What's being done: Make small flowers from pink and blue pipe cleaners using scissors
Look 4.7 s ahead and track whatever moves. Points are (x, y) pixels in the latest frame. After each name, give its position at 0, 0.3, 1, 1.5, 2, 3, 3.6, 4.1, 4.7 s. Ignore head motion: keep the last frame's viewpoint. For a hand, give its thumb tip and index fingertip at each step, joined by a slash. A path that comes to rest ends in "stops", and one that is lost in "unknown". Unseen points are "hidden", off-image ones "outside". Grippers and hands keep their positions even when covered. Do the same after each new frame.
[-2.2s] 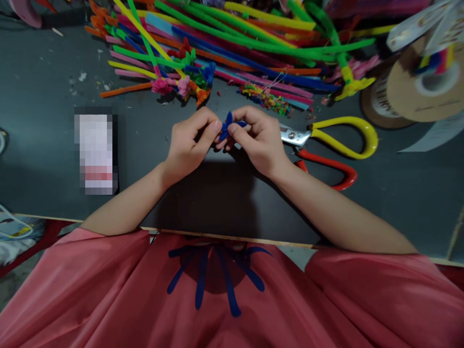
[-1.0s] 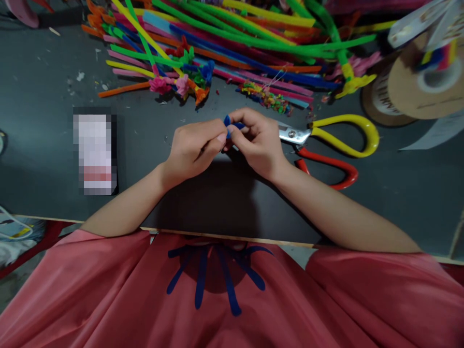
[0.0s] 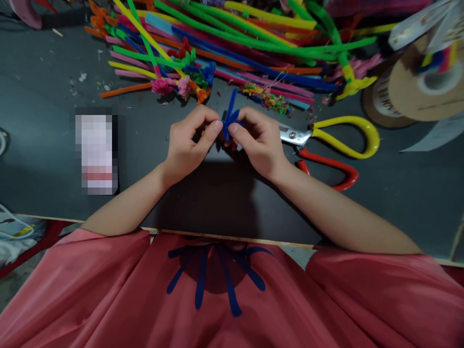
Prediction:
blue pipe cleaner flower: (229, 120) (230, 121) (230, 125) (232, 124) (235, 118) (234, 120) (224, 131) stops
left hand: (219, 124)/(217, 131) (224, 126)/(217, 135) (222, 132)/(218, 138) (218, 137)/(231, 133) (225, 151)/(239, 137) (221, 133)/(230, 124) (222, 119)/(218, 129) (219, 123)/(213, 136) (219, 123)/(209, 139)
right hand: (226, 125)/(232, 134) (226, 124)/(234, 140) (228, 129)/(232, 140) (231, 124)/(234, 138) (232, 123)/(236, 139) (230, 121)/(238, 136) (225, 134)/(226, 138) (224, 127)/(230, 130) (225, 129)/(230, 131)

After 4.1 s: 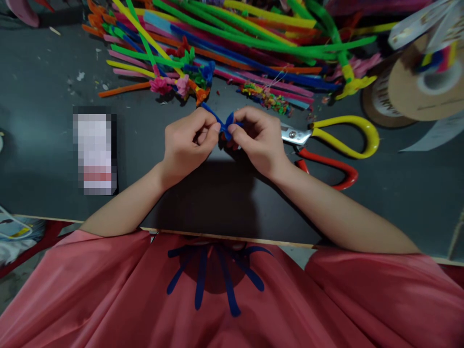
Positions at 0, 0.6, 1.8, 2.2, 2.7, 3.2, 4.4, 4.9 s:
left hand: (219, 122)/(212, 136) (219, 123)/(208, 139) (223, 134)/(221, 146) (224, 127)/(222, 130) (222, 126)/(222, 128) (219, 128)/(214, 137) (229, 140)/(221, 147) (224, 128)/(224, 128)
right hand: (224, 127)/(230, 130) (225, 129)/(229, 131) (227, 131)/(230, 132) (224, 137)/(225, 136) (224, 135)/(220, 135) (226, 129)/(225, 134) (228, 132)/(228, 137) (222, 138)/(226, 137)

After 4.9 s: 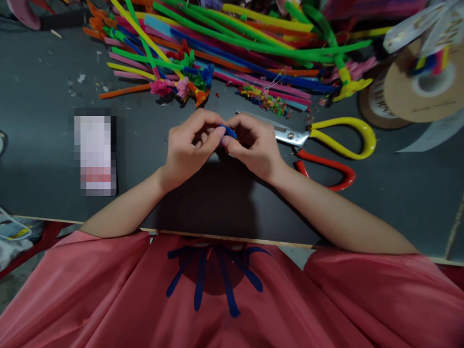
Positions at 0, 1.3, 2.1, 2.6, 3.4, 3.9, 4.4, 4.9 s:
left hand: (223, 129)/(223, 129) (219, 133)/(214, 141) (221, 130)/(221, 118) (224, 130)/(228, 117) (220, 123)/(218, 122) (223, 126)/(223, 123) (225, 127)/(222, 129) (224, 127)/(220, 125)
right hand: (222, 139)/(225, 139) (227, 132)/(228, 132) (229, 123)/(231, 122) (236, 125)/(232, 117) (230, 133)/(227, 124) (229, 131)/(231, 123) (228, 134)/(230, 128) (227, 132)/(228, 128)

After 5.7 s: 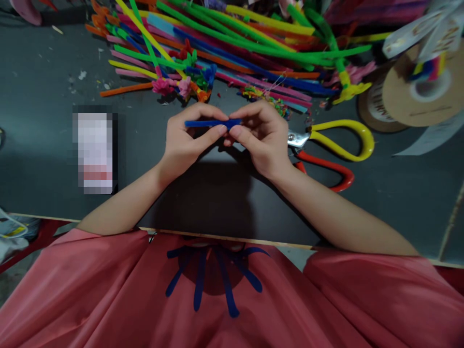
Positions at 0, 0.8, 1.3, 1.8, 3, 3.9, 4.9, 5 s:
blue pipe cleaner flower: (227, 124) (229, 128) (231, 132) (229, 134) (225, 117) (226, 123) stops
left hand: (228, 128)/(226, 122) (223, 126)/(224, 126) (224, 130)/(224, 132) (223, 130)/(221, 135) (218, 117)/(218, 90) (229, 124)/(225, 120) stops

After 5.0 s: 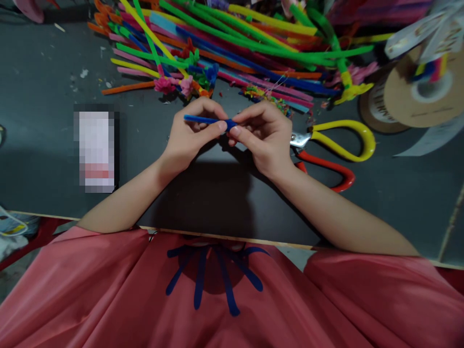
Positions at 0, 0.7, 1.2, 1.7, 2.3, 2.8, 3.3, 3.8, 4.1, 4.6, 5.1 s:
left hand: (231, 123)/(224, 120) (227, 120)/(221, 122) (230, 121)/(224, 123) (231, 125)/(226, 116) (227, 119)/(221, 120) (228, 118)/(223, 119) (225, 120)/(215, 114) (225, 125)/(219, 121) (223, 124)/(218, 124) (198, 105)/(220, 112) (228, 123)/(226, 116)
right hand: (232, 131)/(234, 122) (235, 128)/(232, 119) (229, 134)/(233, 125) (237, 130)/(235, 122) (232, 131)/(239, 123) (238, 126)/(239, 123) (239, 122)/(241, 119) (238, 121)/(239, 120) (237, 123)/(240, 121) (240, 126)/(238, 116) (236, 129)/(233, 116)

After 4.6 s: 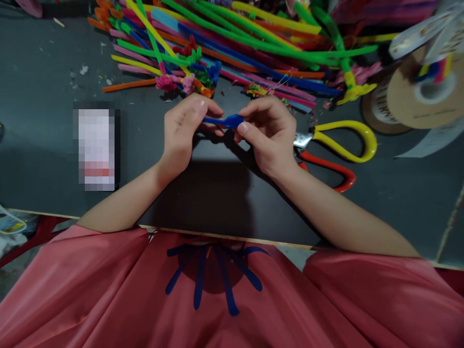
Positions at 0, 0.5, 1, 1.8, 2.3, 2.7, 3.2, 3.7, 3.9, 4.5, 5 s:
left hand: (200, 103)/(222, 111) (230, 123)/(228, 115) (229, 122)/(226, 120) (232, 129)/(220, 137) (231, 134)/(223, 138) (232, 135)/(223, 139) (232, 129)/(225, 137) (231, 127)/(228, 136) (231, 128)/(229, 136) (233, 122)/(228, 134) (225, 120)/(220, 132)
right hand: (243, 125)/(241, 115) (238, 128)/(236, 115) (235, 134)/(230, 116) (231, 132)/(224, 116) (234, 130)/(224, 119) (236, 126)/(225, 119) (240, 121)/(226, 121) (242, 120)/(227, 121) (242, 119)/(227, 121) (242, 121)/(225, 114) (234, 129)/(223, 117)

